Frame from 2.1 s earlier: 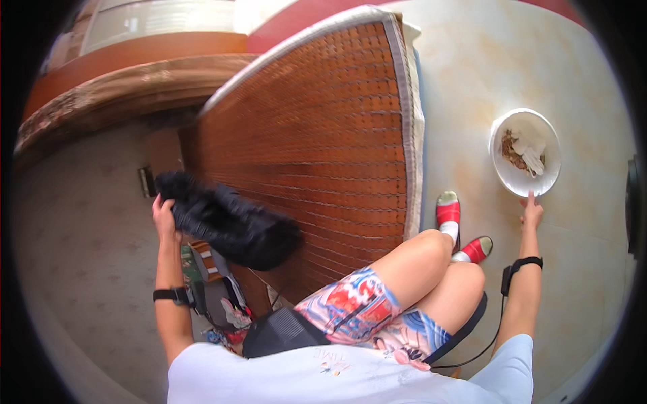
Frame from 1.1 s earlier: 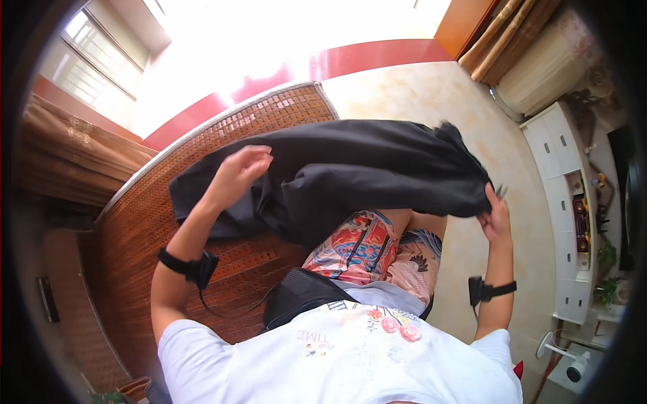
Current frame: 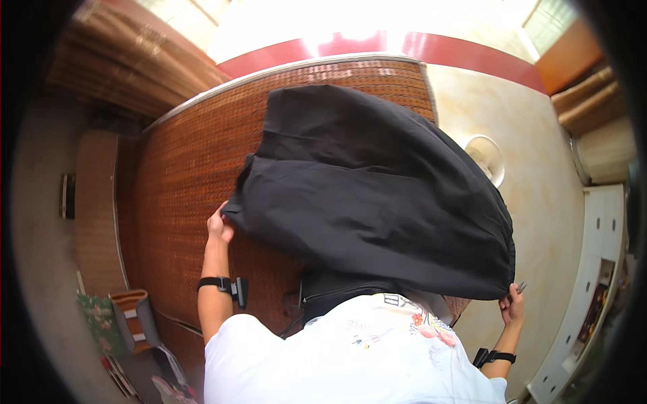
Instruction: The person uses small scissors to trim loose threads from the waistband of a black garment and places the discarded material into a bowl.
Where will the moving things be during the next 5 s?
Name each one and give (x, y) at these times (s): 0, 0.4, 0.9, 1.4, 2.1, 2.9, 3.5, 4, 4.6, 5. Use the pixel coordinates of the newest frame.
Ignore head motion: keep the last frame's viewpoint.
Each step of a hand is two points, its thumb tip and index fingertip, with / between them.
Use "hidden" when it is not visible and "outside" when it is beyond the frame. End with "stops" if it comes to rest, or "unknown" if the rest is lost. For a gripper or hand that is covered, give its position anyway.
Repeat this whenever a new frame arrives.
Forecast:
black shorts with elastic waistband: (369, 192) (388, 199) (406, 213) (435, 212) (469, 150) (411, 172) (421, 167) (428, 157) (427, 160) (422, 156)
small blue-handled thread scissors: (520, 290) (522, 290) (519, 294) (512, 292) (583, 186) (514, 239) (498, 256) (470, 257) (494, 265) (495, 245)
left hand: (219, 201)/(226, 197) (231, 186)/(228, 188) (202, 150)/(196, 148) (435, 126)/(446, 116) outside (314, 200)/(306, 191) (431, 261)/(441, 257) (477, 210)/(459, 221) (465, 208)/(470, 217) (467, 228)/(469, 224)
right hand: (511, 282)/(510, 288) (515, 280)/(513, 286) (509, 285)/(506, 289) (507, 284)/(503, 286) (572, 172)/(569, 160) (503, 233)/(497, 231) (486, 253)/(486, 248) (474, 248)/(479, 233) (487, 255)/(490, 251) (480, 238)/(477, 239)

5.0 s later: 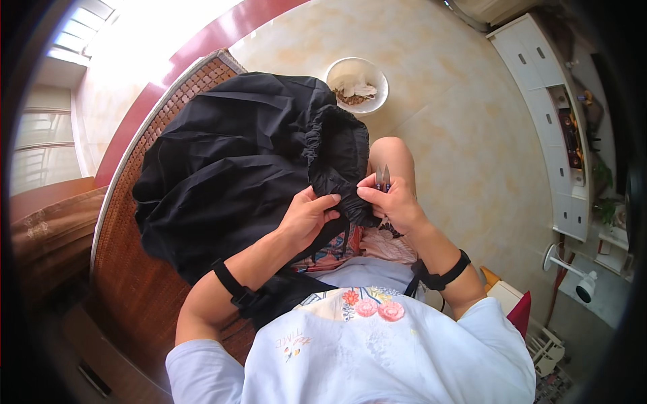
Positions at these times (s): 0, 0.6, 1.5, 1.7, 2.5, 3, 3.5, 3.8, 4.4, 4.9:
small blue-handled thread scissors: (383, 184) (381, 191) (377, 201) (377, 202) (388, 174) (408, 159) (381, 196) (380, 198) (381, 198) (392, 184)
left hand: (338, 191)/(339, 184) (350, 185)/(351, 180) (347, 178)/(352, 179) (348, 179)/(353, 179) (348, 178)/(356, 178) (350, 172)/(357, 171) stops
right hand: (359, 190)/(357, 192) (363, 207)/(361, 198) (374, 201)/(371, 213) (373, 203)/(371, 214) (374, 177)/(376, 185) (396, 161)/(387, 170) (376, 187)/(367, 198) (375, 188)/(366, 199) (376, 183)/(365, 194) (388, 172)/(377, 181)

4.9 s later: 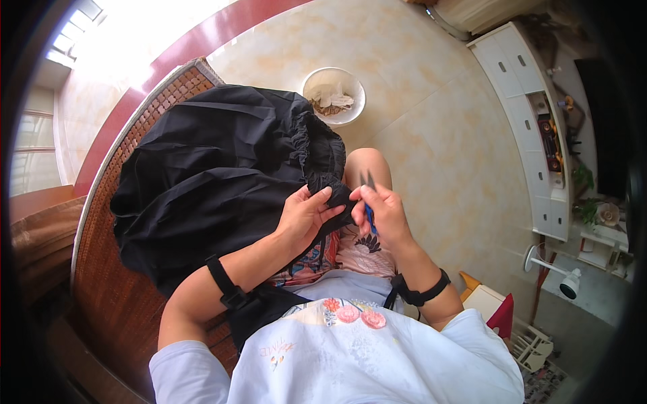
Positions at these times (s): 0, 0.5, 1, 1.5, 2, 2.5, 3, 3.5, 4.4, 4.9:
small blue-handled thread scissors: (368, 197) (354, 213) (352, 207) (363, 207) (356, 212) (354, 203) (360, 210) (357, 213) (370, 194) (368, 183)
right hand: (364, 186)/(353, 195) (348, 204)/(339, 213) (346, 201)/(338, 209) (356, 195)/(348, 206) (349, 203)/(341, 212) (347, 200)/(340, 209) (354, 202)/(348, 213) (349, 202)/(342, 214) (362, 185)/(353, 194) (352, 183)/(353, 190)

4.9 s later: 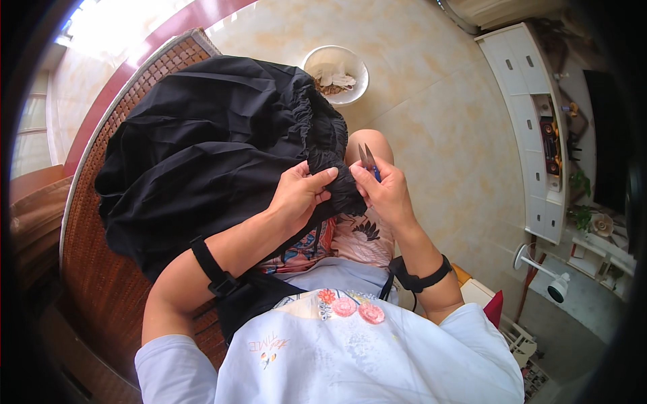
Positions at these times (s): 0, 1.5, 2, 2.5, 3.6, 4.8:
small blue-handled thread scissors: (371, 167) (364, 186) (364, 186) (364, 184) (362, 183) (364, 178)
right hand: (354, 165)/(354, 173) (362, 191)/(369, 179) (362, 193)/(368, 180) (361, 190)/(367, 177) (360, 189)/(372, 182) (363, 168)/(350, 170)

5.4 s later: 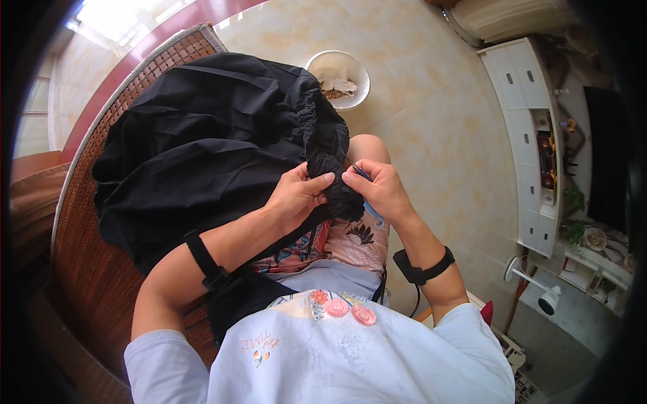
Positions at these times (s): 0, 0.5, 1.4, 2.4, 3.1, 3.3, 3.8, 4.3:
small blue-handled thread scissors: (364, 177) (367, 164) (364, 182) (361, 180) (359, 183) (359, 183) (361, 183) (365, 178)
right hand: (345, 169)/(346, 176) (358, 164)/(357, 175) (378, 180)/(365, 166) (366, 174)/(363, 168) (372, 181)/(364, 165) (371, 177)/(364, 165) (364, 184)/(351, 175) (375, 174)/(363, 161)

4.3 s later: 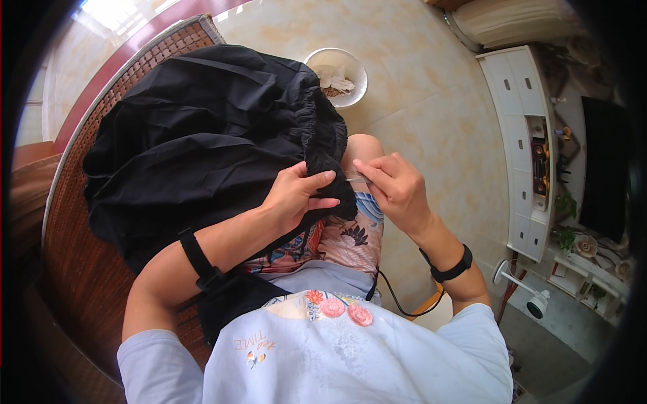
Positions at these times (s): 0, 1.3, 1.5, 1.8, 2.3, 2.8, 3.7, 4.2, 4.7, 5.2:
small blue-handled thread scissors: (362, 180) (355, 182) (355, 182) (358, 181) (360, 165) (355, 173) (356, 176) (353, 178) (350, 175) (358, 183)
left hand: (331, 169)/(331, 168) (330, 166)/(328, 164) (331, 166)/(328, 164) (330, 165)/(329, 163) (329, 167)/(330, 165) (327, 167)/(330, 164) (324, 172)/(323, 163) (320, 174)/(324, 166) (322, 166)/(329, 162) (318, 154)/(323, 144)
right hand: (371, 175)/(361, 162) (368, 179)/(361, 161) (369, 176)/(358, 162) (364, 179)/(350, 168) (350, 176)/(344, 175) (340, 171)/(342, 177) (336, 176)/(331, 172) (334, 183)/(335, 184) (336, 180)/(336, 182) (338, 177)/(352, 163)

